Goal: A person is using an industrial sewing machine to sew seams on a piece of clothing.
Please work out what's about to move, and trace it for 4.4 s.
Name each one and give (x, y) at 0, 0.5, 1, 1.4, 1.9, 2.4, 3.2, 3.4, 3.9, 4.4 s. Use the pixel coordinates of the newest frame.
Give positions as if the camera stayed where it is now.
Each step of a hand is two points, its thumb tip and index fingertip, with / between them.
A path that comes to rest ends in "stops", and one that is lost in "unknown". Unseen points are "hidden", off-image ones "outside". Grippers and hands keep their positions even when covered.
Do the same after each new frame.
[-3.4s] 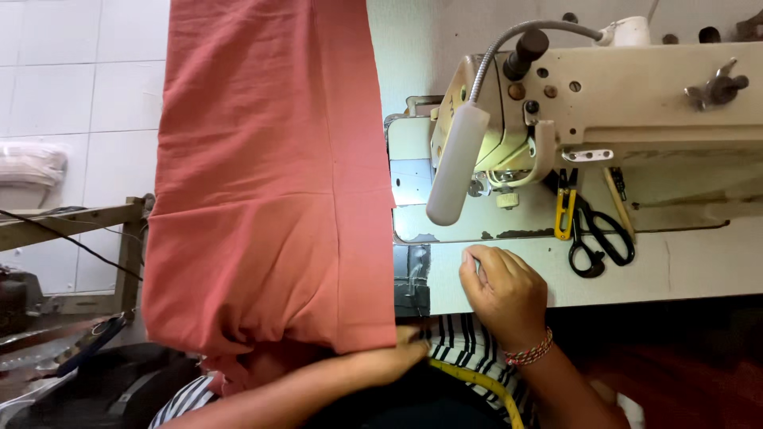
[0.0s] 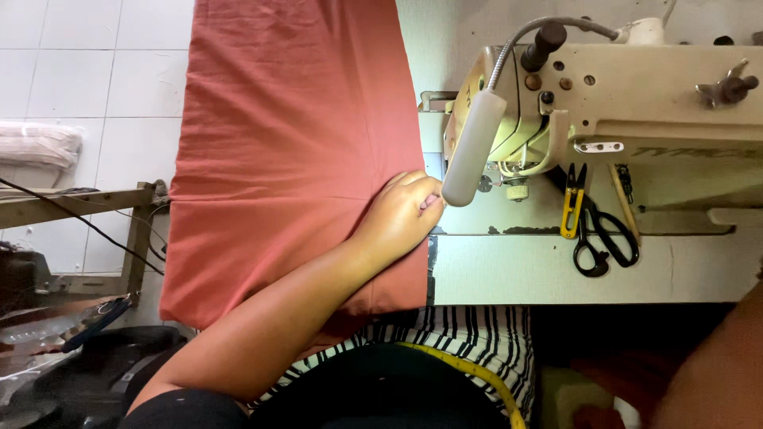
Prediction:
salmon-pink fabric garment: (298, 167) (298, 167) (298, 167) (298, 167) (298, 167) (298, 167) (305, 204) (308, 185) (326, 190) (322, 184)
left hand: (441, 201)/(437, 204) (445, 204)/(444, 206) (433, 204)/(440, 203) (437, 203)/(438, 205) (434, 198)/(440, 198) (425, 184)/(435, 179) (371, 166)/(379, 137) (386, 209)/(389, 154) (428, 239)/(422, 184) (414, 232)/(403, 172)

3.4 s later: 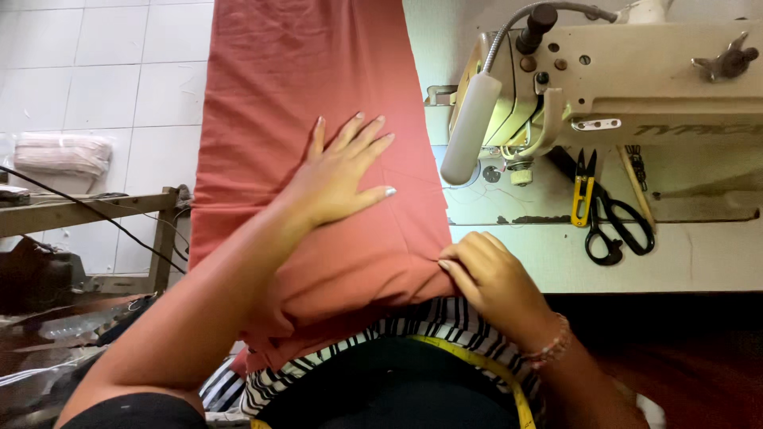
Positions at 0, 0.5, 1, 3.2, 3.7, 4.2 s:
salmon-pink fabric garment: (316, 173) (333, 177) (329, 172) (345, 162) stops
left hand: (391, 195)/(393, 143) (433, 224)/(426, 171) (418, 217)/(408, 160) (457, 183)/(459, 128) stops
right hand: (444, 265)/(443, 261) (481, 251)/(480, 230) (432, 237)/(429, 206) unknown

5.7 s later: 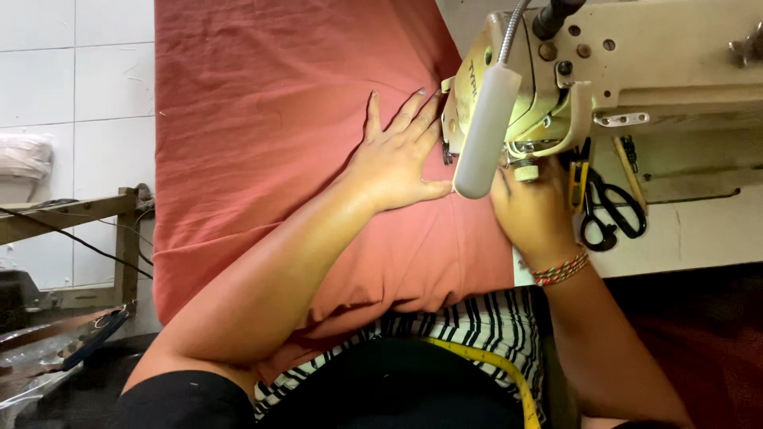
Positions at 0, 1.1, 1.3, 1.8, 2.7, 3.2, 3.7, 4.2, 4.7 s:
salmon-pink fabric garment: (316, 164) (327, 164) (327, 165) (326, 166) (323, 169) (323, 168) (325, 168) (332, 180) (328, 179)
left hand: (455, 192)/(442, 117) (441, 240)/(450, 199) (440, 238)/(450, 197) (439, 240)/(450, 196) (443, 238)/(452, 194) (439, 218)/(445, 178) (420, 225)/(425, 189) (327, 193)/(343, 155) (449, 273)/(452, 221)
right hand: (490, 165)/(499, 156) (707, 213)/(737, 168) (701, 221)/(720, 177) (667, 211)/(682, 171) (476, 213)/(461, 190) (472, 195)/(459, 171) (488, 216)/(483, 193) (505, 274)/(502, 273) (489, 300)/(506, 270)

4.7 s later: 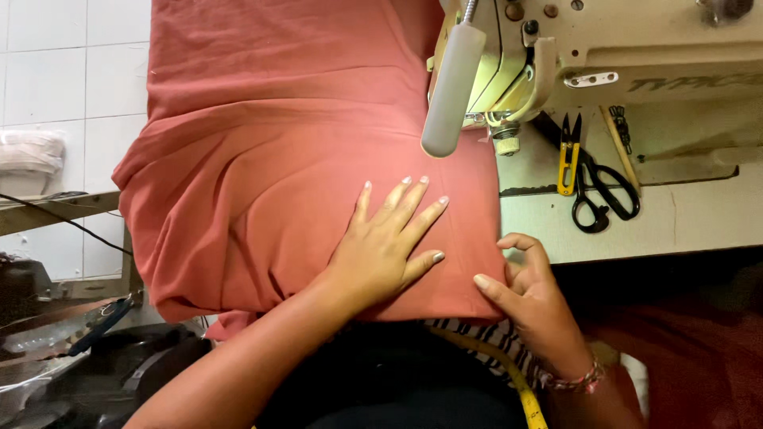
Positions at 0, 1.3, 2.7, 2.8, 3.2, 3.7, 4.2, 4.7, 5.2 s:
salmon-pink fabric garment: (316, 161) (315, 159) (316, 170) (310, 169) (294, 170) (287, 160) (279, 163) stops
yellow thread snips: (568, 160) (568, 160) (558, 165) (517, 197) (413, 189) (376, 111) (370, 117) (373, 112) (374, 112)
left hand: (436, 255)/(440, 202) (431, 234)/(443, 196) (363, 45)/(367, 46) (353, 49)/(357, 51) (304, 46)/(310, 53) (323, 54)/(313, 54) (314, 53)/(336, 27) (322, 55)/(347, 25) (327, 57)/(350, 27)
right hand: (477, 282)/(495, 252) (455, 210)/(453, 186) (571, 180)/(568, 157) (532, 197)/(527, 174) (402, 199)/(398, 177) (375, 116)/(381, 129) (372, 123)/(379, 136) (378, 120)/(380, 131) (377, 121)/(383, 128)

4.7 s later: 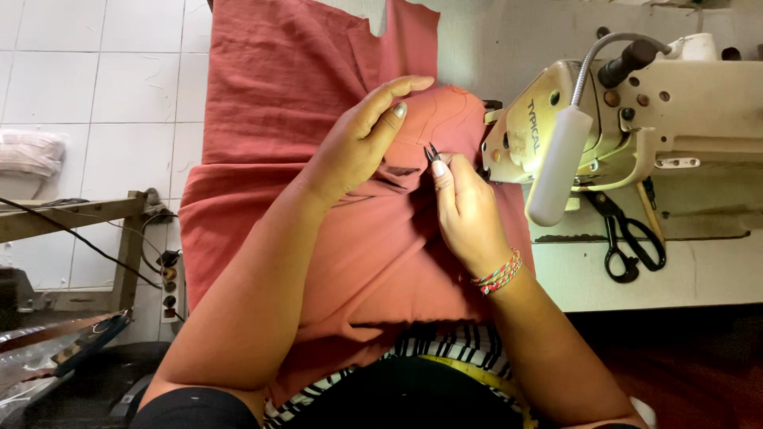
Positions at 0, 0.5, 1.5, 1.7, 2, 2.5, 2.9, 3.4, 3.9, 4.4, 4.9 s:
yellow thread snips: (435, 160) (436, 160) (433, 163) (435, 162) (438, 161) (435, 168) (431, 166) (432, 165) (460, 149) (469, 158) (479, 168)
left hand: (403, 109)/(428, 83) (407, 111)/(432, 86) (413, 119)/(438, 95) (417, 120)/(436, 90) (418, 134)/(445, 95) (412, 140)/(446, 102) (418, 144)/(452, 108) (415, 144)/(448, 106) (402, 156)/(449, 105) (391, 147)/(432, 91) (393, 150)/(441, 96)
right hand: (440, 168)/(436, 177) (440, 169)/(439, 174) (436, 175)/(440, 170) (439, 173)/(440, 169) (443, 172)/(443, 171) (440, 178)/(440, 170) (436, 178)/(439, 170) (439, 176)/(441, 172) (443, 140)/(458, 115) (516, 383)/(531, 388) (491, 244)/(477, 238)

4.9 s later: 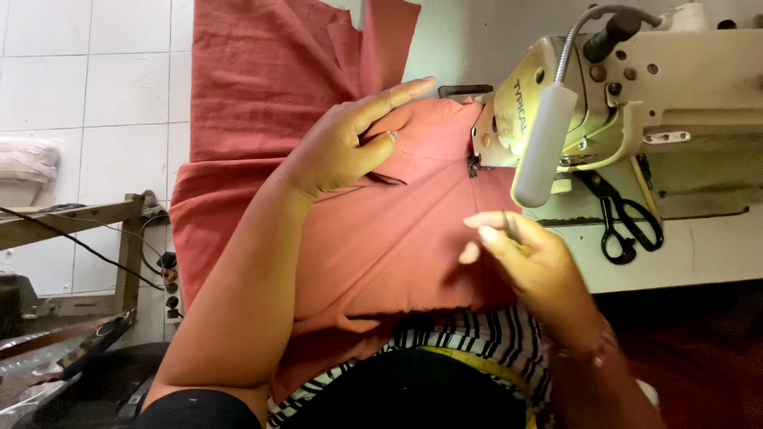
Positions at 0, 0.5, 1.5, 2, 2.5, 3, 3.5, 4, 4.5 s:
yellow thread snips: (470, 155) (480, 165) (456, 195) (414, 276) (424, 165) (443, 175) (440, 142) (432, 185) (452, 238)
left hand: (382, 140)/(429, 83) (390, 143)/(439, 94) (398, 144)/(407, 113) (376, 109)/(394, 106) (389, 107)/(380, 121) (405, 109)/(380, 129) (412, 117)/(383, 132) (418, 110)/(385, 132) (404, 107)/(385, 120)
right hand: (485, 231)/(471, 226) (445, 174)/(437, 182) (423, 189)/(420, 189) (409, 277)/(398, 268) (429, 175)/(431, 118) (432, 177)/(440, 149) (434, 150)/(448, 139) (407, 174)/(431, 160) (425, 243)/(422, 247)

